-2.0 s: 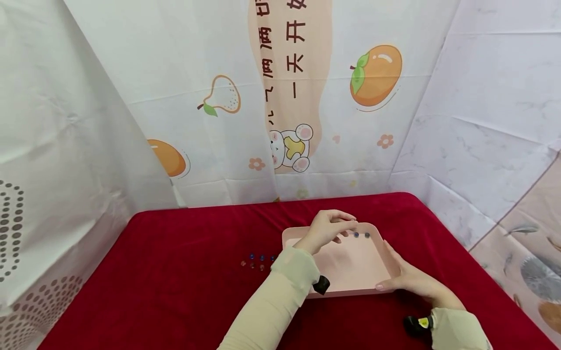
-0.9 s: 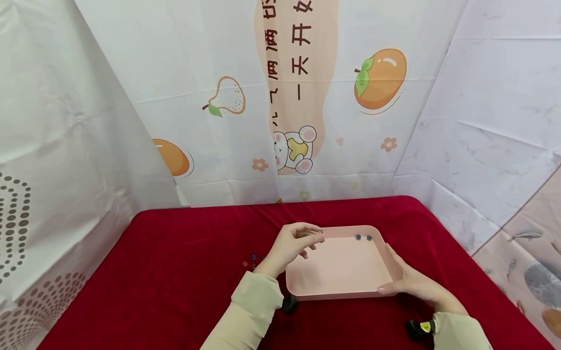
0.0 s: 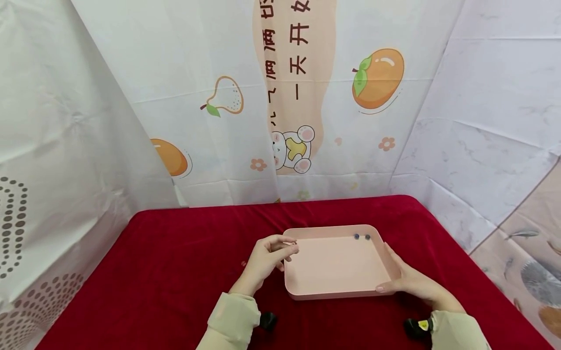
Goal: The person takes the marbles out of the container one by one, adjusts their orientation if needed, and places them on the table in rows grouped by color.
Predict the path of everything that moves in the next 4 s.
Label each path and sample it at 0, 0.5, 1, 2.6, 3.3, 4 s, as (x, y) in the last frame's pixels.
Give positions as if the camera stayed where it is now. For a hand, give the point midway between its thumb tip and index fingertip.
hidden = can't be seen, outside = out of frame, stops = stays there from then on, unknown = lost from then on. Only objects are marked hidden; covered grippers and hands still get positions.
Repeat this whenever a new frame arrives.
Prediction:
amber glass marble: (295, 243) (280, 240) (262, 237) (234, 258) stops
left hand: (295, 247) (279, 243) (260, 239) (234, 263) (233, 265) (231, 252)

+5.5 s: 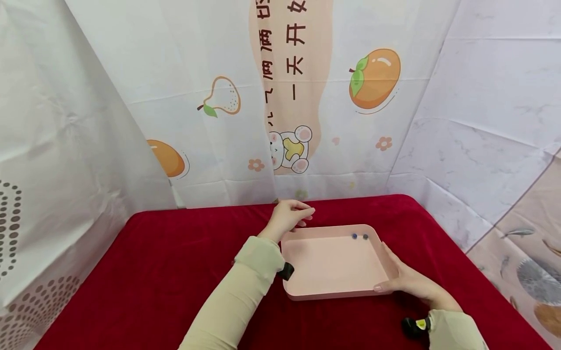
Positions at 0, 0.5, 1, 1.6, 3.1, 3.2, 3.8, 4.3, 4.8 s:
left hand: (312, 212) (333, 215) (345, 224) (355, 235) (360, 240) (359, 241) (353, 246) stops

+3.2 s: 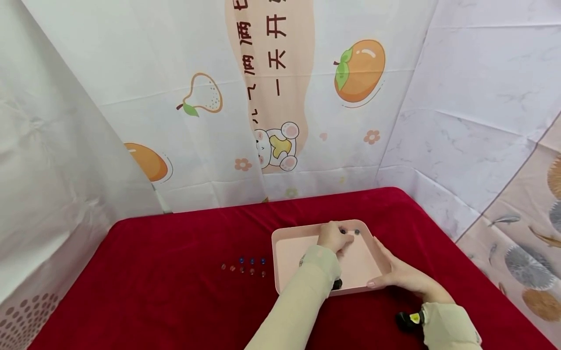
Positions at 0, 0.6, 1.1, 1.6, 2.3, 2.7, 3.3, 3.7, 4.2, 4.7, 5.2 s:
blue glass marble: (344, 230) (342, 232) hidden hidden (332, 228) (325, 226) (314, 222) (306, 228) (294, 233) (281, 235) (272, 237)
left hand: (351, 237) (345, 242) (343, 242) (342, 244) (338, 235) (336, 229) (318, 226) (312, 231) (299, 234) (286, 238) (276, 240)

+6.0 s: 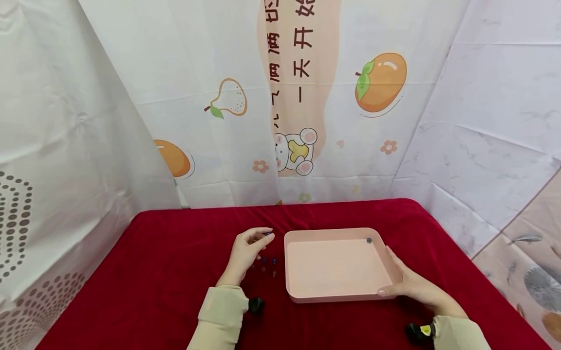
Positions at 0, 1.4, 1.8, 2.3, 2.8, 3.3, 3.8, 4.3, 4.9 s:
blue glass marble: (267, 233) (242, 247) (241, 250) (242, 254) stops
left hand: (269, 235) (243, 249) (241, 254) (242, 257) (242, 259) (242, 256) (242, 246) (249, 235) (274, 238)

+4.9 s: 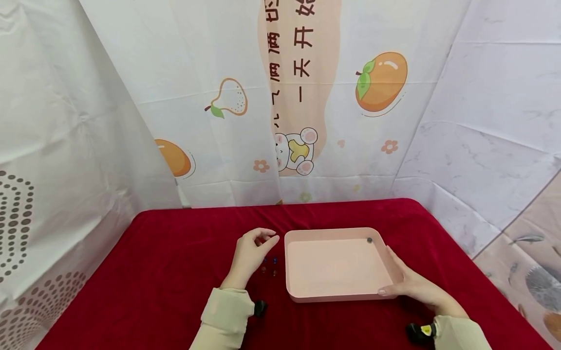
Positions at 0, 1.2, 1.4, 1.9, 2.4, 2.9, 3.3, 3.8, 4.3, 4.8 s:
left hand: (274, 238) (310, 247) (316, 244) (332, 235) (351, 230) (361, 229) (363, 230) (368, 230) (369, 239) (373, 243)

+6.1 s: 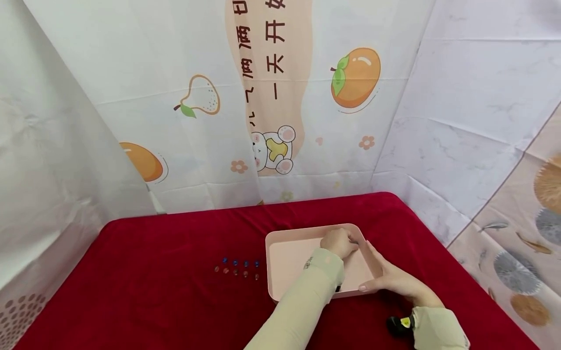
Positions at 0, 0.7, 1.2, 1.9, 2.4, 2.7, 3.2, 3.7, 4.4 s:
left hand: (357, 246) (352, 246) (354, 240) (358, 234) (351, 230) (347, 229) (333, 228) (318, 227) (294, 233)

